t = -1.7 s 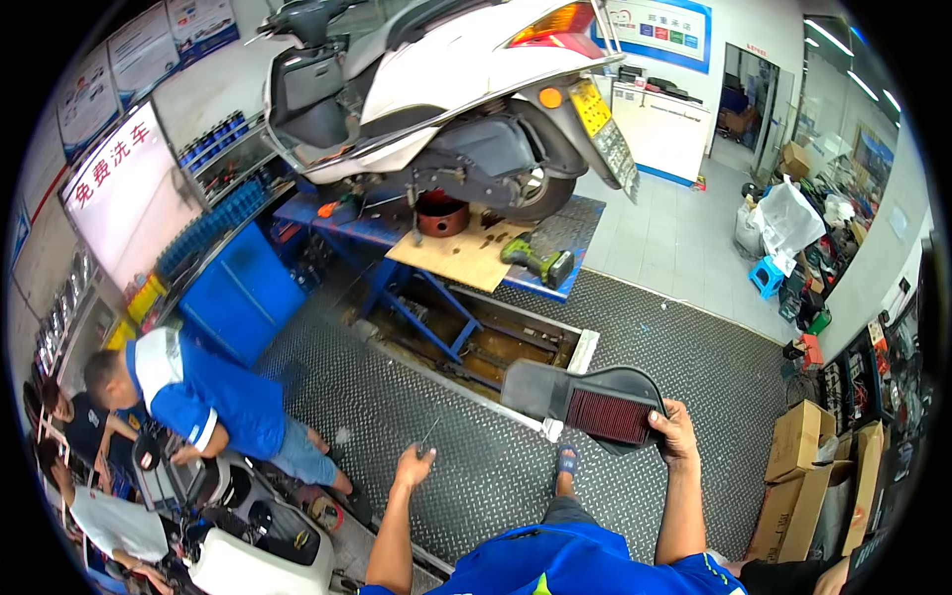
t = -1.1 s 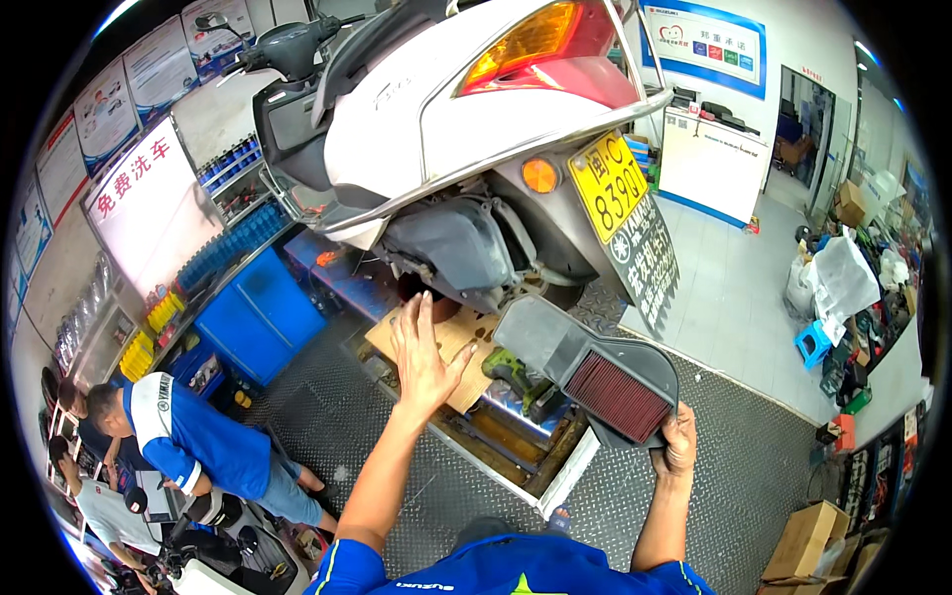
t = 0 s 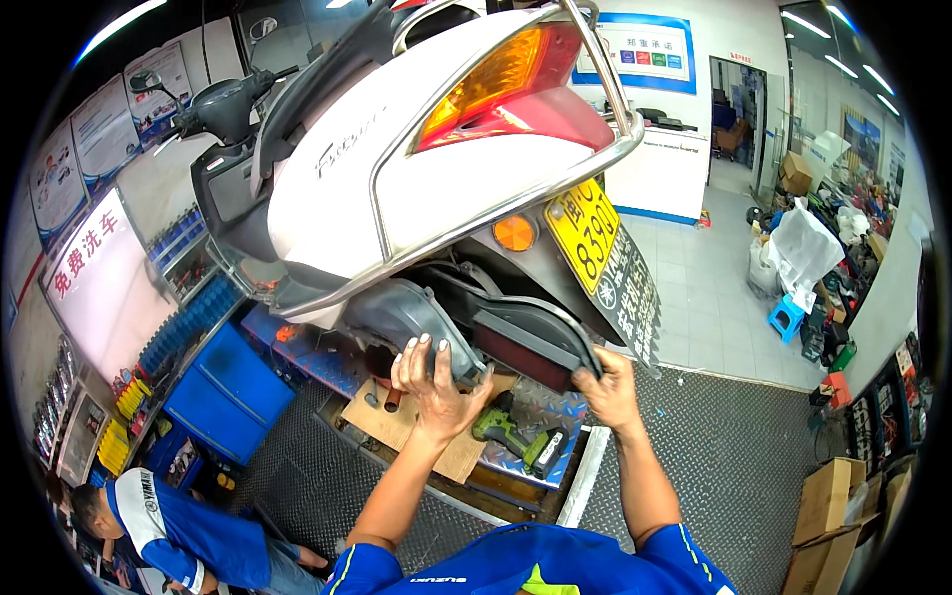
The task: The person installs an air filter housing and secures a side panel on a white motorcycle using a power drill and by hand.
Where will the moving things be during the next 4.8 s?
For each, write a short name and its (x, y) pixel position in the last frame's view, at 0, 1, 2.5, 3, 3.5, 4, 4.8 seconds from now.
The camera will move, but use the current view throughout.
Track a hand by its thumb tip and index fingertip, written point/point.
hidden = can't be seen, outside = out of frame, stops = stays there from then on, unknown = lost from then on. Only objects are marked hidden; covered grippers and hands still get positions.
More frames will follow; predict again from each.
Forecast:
air filter with red pleats in black frame: (513, 330) (452, 310) (467, 302) (470, 299) (476, 299) (481, 295) (486, 300)
dark gray air filter housing cover: (409, 323) (408, 332) (416, 325) (418, 315) (423, 316) (425, 309) (438, 315)
left hand: (483, 369)/(445, 341) (475, 384)/(387, 355) (415, 342)/(420, 346) (454, 331)/(431, 321) (464, 339)/(425, 326) (474, 342)/(412, 327) (432, 284)/(399, 256)
right hand: (568, 370)/(571, 368) (462, 346)/(471, 308) (493, 337)/(499, 326) (489, 329)/(493, 315) (482, 344)/(516, 312) (473, 358)/(517, 312) (477, 349)/(534, 318)

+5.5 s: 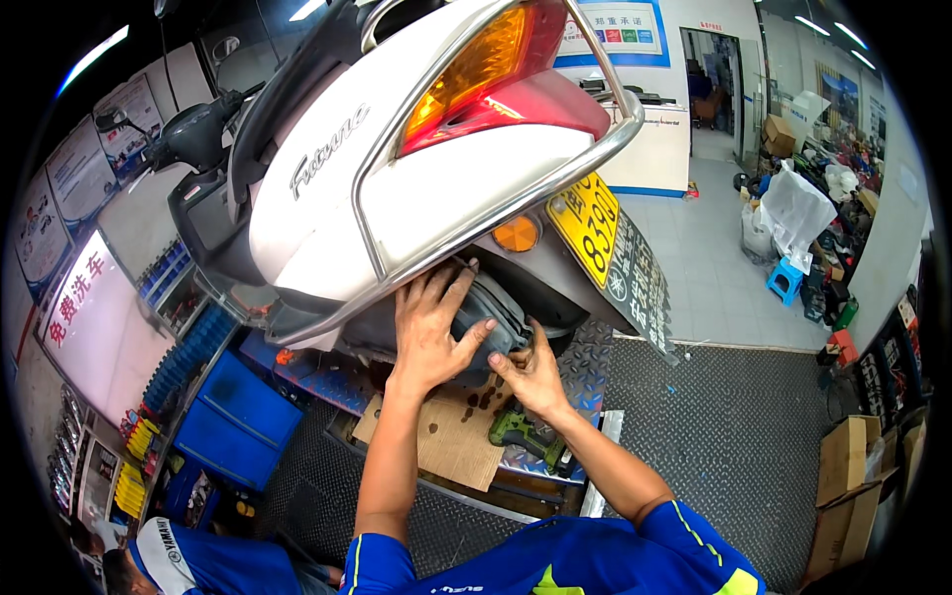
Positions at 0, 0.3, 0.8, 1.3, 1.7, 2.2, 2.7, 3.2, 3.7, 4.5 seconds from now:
dark gray air filter housing cover: (452, 324) (458, 319) (467, 315) (469, 320) (461, 319) (446, 316) (452, 320) (429, 328) stops
green cordless drill: (524, 433) (524, 433) (524, 433) (524, 433) (524, 433) (524, 433) (524, 433) (519, 428) (522, 428) (572, 516)
left hand: (496, 324)/(469, 265) (491, 310)/(449, 264) (488, 301)/(455, 263) (468, 267)/(462, 264) (440, 291)/(434, 277) (398, 305)/(389, 278) (404, 306)/(388, 278) (405, 470)/(391, 473) (363, 444)/(347, 441) (333, 438)/(322, 433)
right hand: (489, 355)/(525, 319) (483, 355)/(511, 319) (480, 361)/(514, 328) (476, 362)/(519, 321) (481, 358)/(522, 317) (487, 359)/(527, 312) (488, 360)/(529, 312) (530, 442)/(544, 407) (530, 454)/(536, 406) (550, 532)/(584, 501)

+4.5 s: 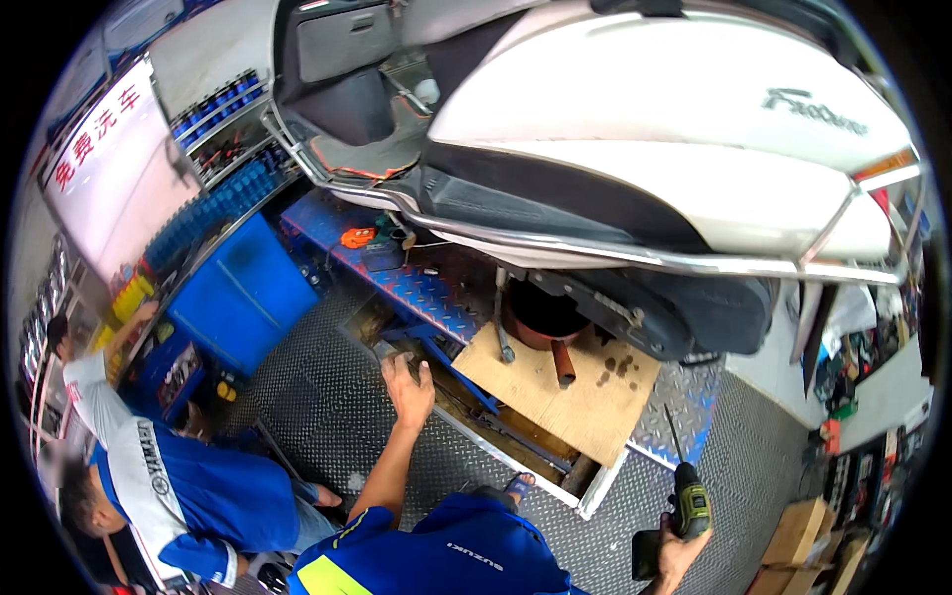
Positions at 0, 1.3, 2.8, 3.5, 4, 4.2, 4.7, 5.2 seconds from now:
green cordless drill: (686, 509) outside (616, 538) (608, 534) (629, 495) (632, 487) (631, 476) (598, 464)
single small screw: hidden (645, 383) (623, 326) (645, 318) (656, 304) stops
left hand: (423, 365)/(409, 355) (653, 411)/(654, 406) (617, 315)/(627, 331) (645, 317)/(644, 326) (653, 318)/(656, 308) (654, 313)/(658, 306) stops
right hand: (659, 521)/(694, 497) (608, 591)/(644, 579) (584, 532)/(638, 503) (582, 531)/(639, 500) (594, 498)/(657, 462) (598, 490)/(660, 454) (594, 479)/(661, 441) (554, 471)/(638, 434)

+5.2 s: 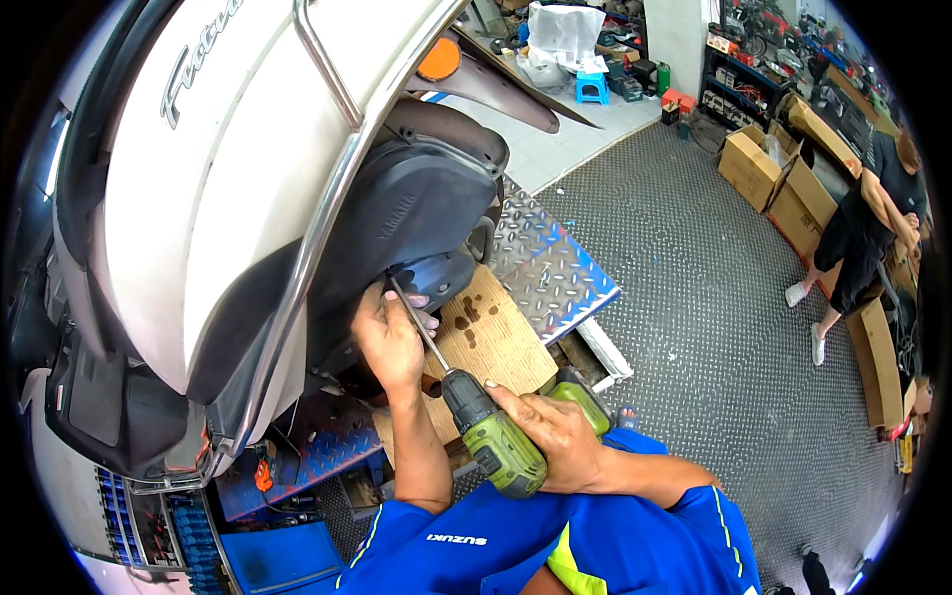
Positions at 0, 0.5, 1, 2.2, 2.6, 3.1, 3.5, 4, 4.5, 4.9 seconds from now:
green cordless drill: (498, 436) (495, 439) (494, 440) (481, 441) (516, 438) (669, 392) (687, 384) stops
left hand: (391, 288)/(400, 279) (391, 288)/(397, 275) (394, 287)/(400, 276) (434, 352)/(451, 336) (531, 318)/(522, 310) (531, 309)/(523, 305) (504, 283)/(497, 281) (502, 266)/(493, 268) (537, 254)/(521, 273) (540, 276)/(524, 286)
right hand: (494, 468)/(492, 378) (493, 469)/(490, 384) (501, 452)/(520, 417) (502, 444)/(487, 400) (518, 452)/(516, 398) (653, 410)/(674, 370) (677, 404)/(690, 368) stops

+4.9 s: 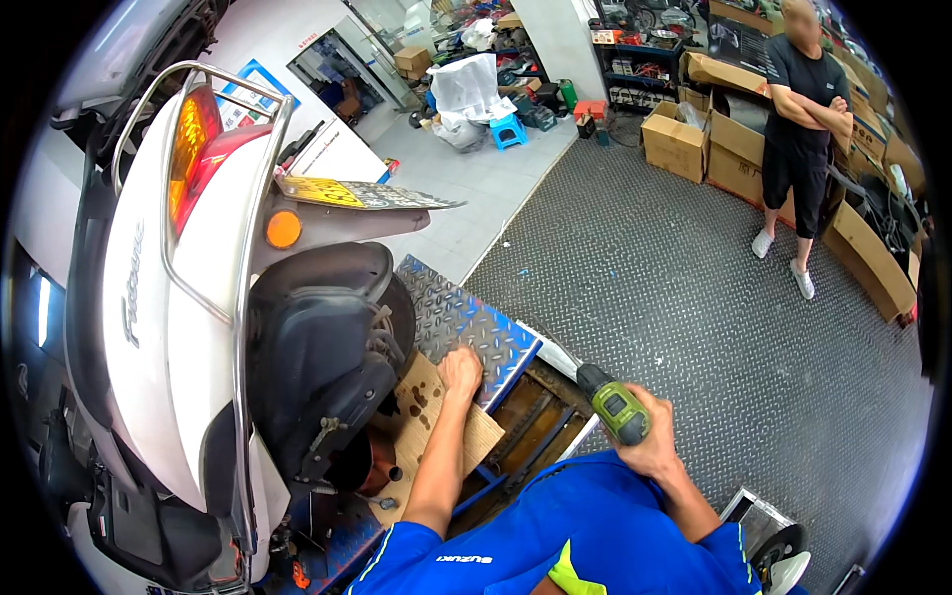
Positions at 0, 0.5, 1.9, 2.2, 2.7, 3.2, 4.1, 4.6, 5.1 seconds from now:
green cordless drill: (616, 408) (614, 400) (655, 362) (660, 354) (663, 347) (663, 346) (590, 386) (543, 446) (473, 463)
handful of small screws: hidden hidden hidden (449, 379) hidden hidden (450, 401) (401, 425) (371, 423)
left hand: (476, 346)/(467, 358) (471, 350)/(462, 359) (445, 368)/(441, 373) (434, 364)/(441, 369) (468, 334)/(457, 351) (477, 342)/(472, 355) (428, 392)/(445, 394) (388, 418)/(397, 415) (351, 405)/(362, 404)
right hand: (612, 430)/(613, 393) (611, 420)/(611, 385) (653, 381)/(650, 351) (655, 373)/(654, 341) (659, 366)/(657, 338) (659, 370)/(660, 339) (585, 419)/(567, 378) (535, 473)/(522, 435) (474, 481)/(453, 433)

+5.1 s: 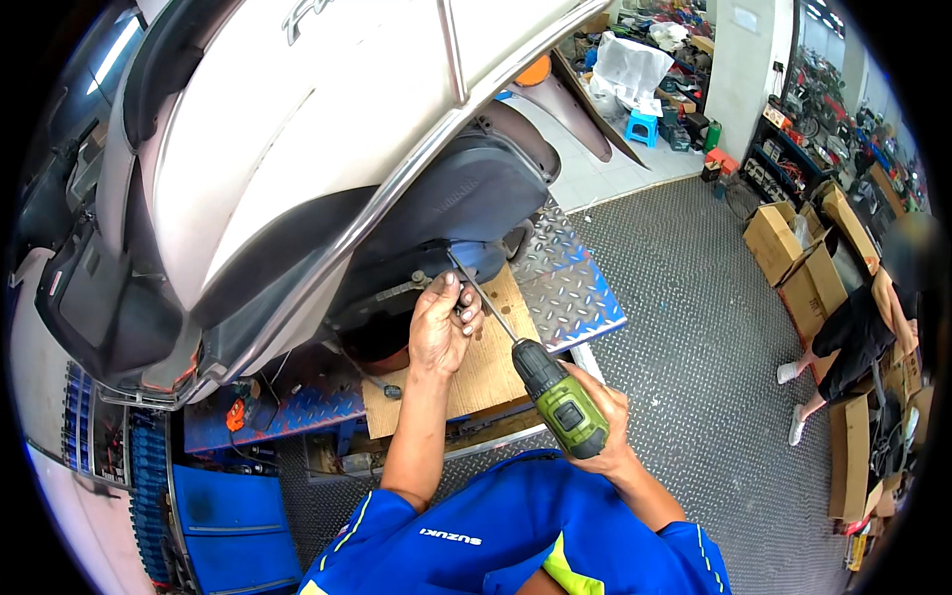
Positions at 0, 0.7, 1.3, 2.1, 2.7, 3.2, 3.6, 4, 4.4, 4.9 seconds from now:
green cordless drill: (562, 402) (535, 402) (532, 395) (505, 412) (496, 413) (499, 415) (485, 415) (481, 415) (492, 416) (571, 442)
handful of small screws: (460, 306) (464, 302) (464, 315) (454, 326) (434, 326) (432, 325) (430, 329) (430, 339) (433, 336) (463, 311)
left hand: (449, 276)/(463, 283) (453, 266)/(473, 266) (455, 280)/(471, 284) (443, 286)/(468, 285) (422, 288)/(445, 291) (423, 289)/(444, 293) (417, 291)/(442, 289) (421, 310)/(442, 301) (412, 301)/(443, 301) (449, 269)/(473, 272)
right hand: (548, 420)/(562, 363) (523, 423)/(540, 362) (522, 410)/(536, 354) (506, 431)/(512, 364) (492, 434)/(502, 366) (494, 435)/(503, 370) (484, 434)/(491, 368) (480, 433)/(488, 369) (486, 441)/(502, 365) (560, 465)/(582, 395)

